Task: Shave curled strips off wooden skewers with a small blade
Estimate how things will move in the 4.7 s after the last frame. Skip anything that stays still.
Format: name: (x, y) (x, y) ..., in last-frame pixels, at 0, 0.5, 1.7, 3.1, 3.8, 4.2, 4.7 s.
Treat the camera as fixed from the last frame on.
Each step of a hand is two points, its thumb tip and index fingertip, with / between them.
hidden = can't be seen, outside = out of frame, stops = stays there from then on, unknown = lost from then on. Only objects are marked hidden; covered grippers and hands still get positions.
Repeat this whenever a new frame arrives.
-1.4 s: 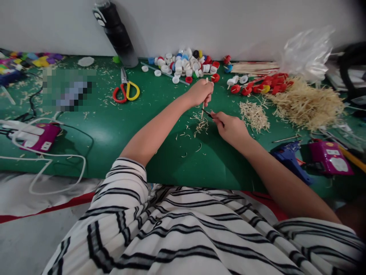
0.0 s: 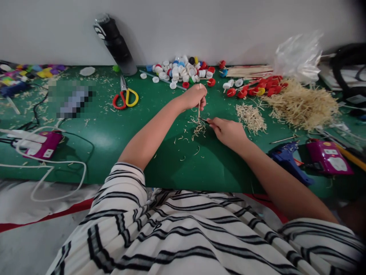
small black craft knife: (208, 122) (208, 115) (208, 114) (208, 124) (207, 120) (207, 124) (207, 119)

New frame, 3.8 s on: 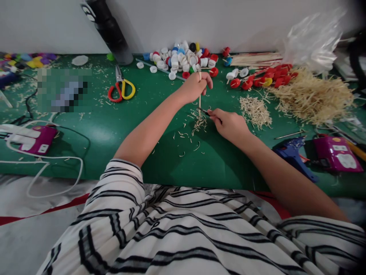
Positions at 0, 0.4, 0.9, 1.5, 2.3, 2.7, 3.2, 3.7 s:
left hand: (205, 82)/(212, 89) (205, 83)/(209, 88) (205, 85)/(210, 88) (206, 86)/(210, 86) (203, 85)/(206, 82) (202, 84)/(202, 79) (205, 87)/(203, 80) (206, 87)/(205, 83)
right hand: (214, 117)/(209, 114) (213, 121)/(209, 119) (213, 115)/(209, 113) (214, 113)/(209, 111) (212, 120)/(209, 117) (213, 122)/(210, 119) (218, 122)/(214, 121) (214, 111)/(209, 109)

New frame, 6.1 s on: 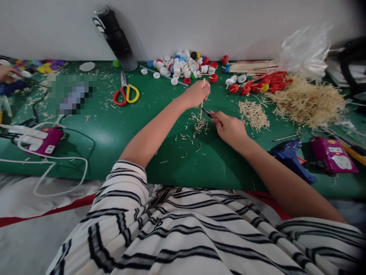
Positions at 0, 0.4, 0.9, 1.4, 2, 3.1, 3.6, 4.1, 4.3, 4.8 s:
small black craft knife: (210, 115) (209, 114) (210, 116) (208, 121) (211, 115) (211, 105) (211, 108) (211, 111) (209, 117) (214, 103)
left hand: (209, 86)/(206, 97) (206, 83)/(203, 95) (204, 85)/(204, 94) (206, 85)/(203, 95) (215, 92)/(207, 99) (215, 77)/(222, 84) (216, 86)/(220, 90) stops
right hand: (215, 120)/(212, 116) (214, 117)/(211, 114) (214, 120)/(211, 118) (212, 123)/(210, 122) (215, 116)/(214, 113) (212, 107)/(215, 105) (212, 110)/(216, 108) (211, 115)/(215, 115) (210, 119)/(214, 120) (214, 106)/(219, 105)

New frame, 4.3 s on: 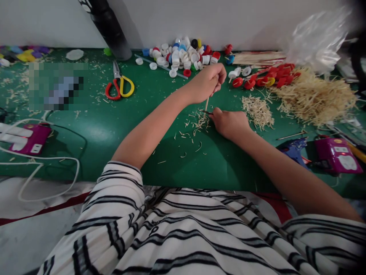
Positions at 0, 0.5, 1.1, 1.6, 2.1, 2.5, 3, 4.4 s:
small black craft knife: (210, 113) (217, 98) (214, 101) (212, 113) (215, 98) (212, 100) (210, 114) (209, 111)
left hand: (217, 79)/(223, 84) (218, 78)/(222, 84) (215, 79)/(222, 83) (220, 76)/(224, 85) (221, 74)/(222, 83) (221, 73)/(222, 79) (220, 81)/(223, 83) (209, 85)/(218, 87)
right hand: (211, 116)/(216, 117) (216, 101)/(221, 101) (214, 105)/(219, 105) (213, 114)/(217, 116) (215, 100)/(219, 100) (213, 103)/(218, 103) (210, 117)/(215, 118) (211, 112)/(216, 113)

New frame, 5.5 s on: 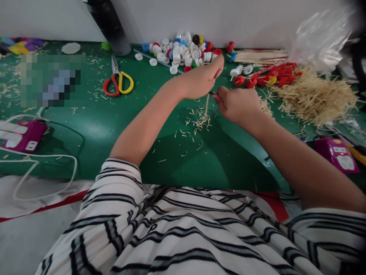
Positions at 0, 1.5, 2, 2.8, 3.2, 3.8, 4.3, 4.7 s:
small black craft knife: (213, 94) (210, 110) (210, 111) (240, 101) (241, 101) (239, 106) (245, 106) (243, 116)
right hand: (214, 97)/(219, 96) (212, 111)/(216, 112) (211, 113)/(215, 115) (224, 106)/(226, 104) (223, 116)/(227, 105) (226, 112)/(223, 110) (232, 101)/(237, 117) (229, 106)/(223, 94)

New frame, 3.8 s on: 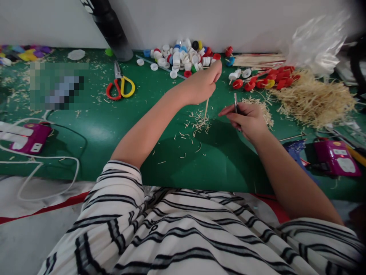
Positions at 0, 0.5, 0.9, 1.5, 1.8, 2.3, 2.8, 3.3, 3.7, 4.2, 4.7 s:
small black craft knife: (237, 109) (243, 109) (241, 119) (228, 112) (217, 111) (218, 99) (212, 115) (212, 114) (214, 109) (219, 103) (211, 115)
left hand: (210, 86)/(215, 85) (211, 87)/(215, 85) (210, 87)/(216, 85) (214, 87)/(220, 86) (220, 82)/(221, 86) (218, 78)/(218, 83) (219, 78)/(217, 85) (212, 89)/(219, 88) (214, 87)/(223, 85) stops
right hand: (225, 115)/(222, 113) (230, 104)/(235, 119) (228, 109)/(221, 97) (225, 116)/(219, 115) (218, 113)/(218, 112) (220, 102)/(223, 102) (215, 117)/(218, 118) (215, 118)/(219, 118) (217, 113)/(222, 114) (219, 106)/(221, 105) (215, 117)/(218, 118)

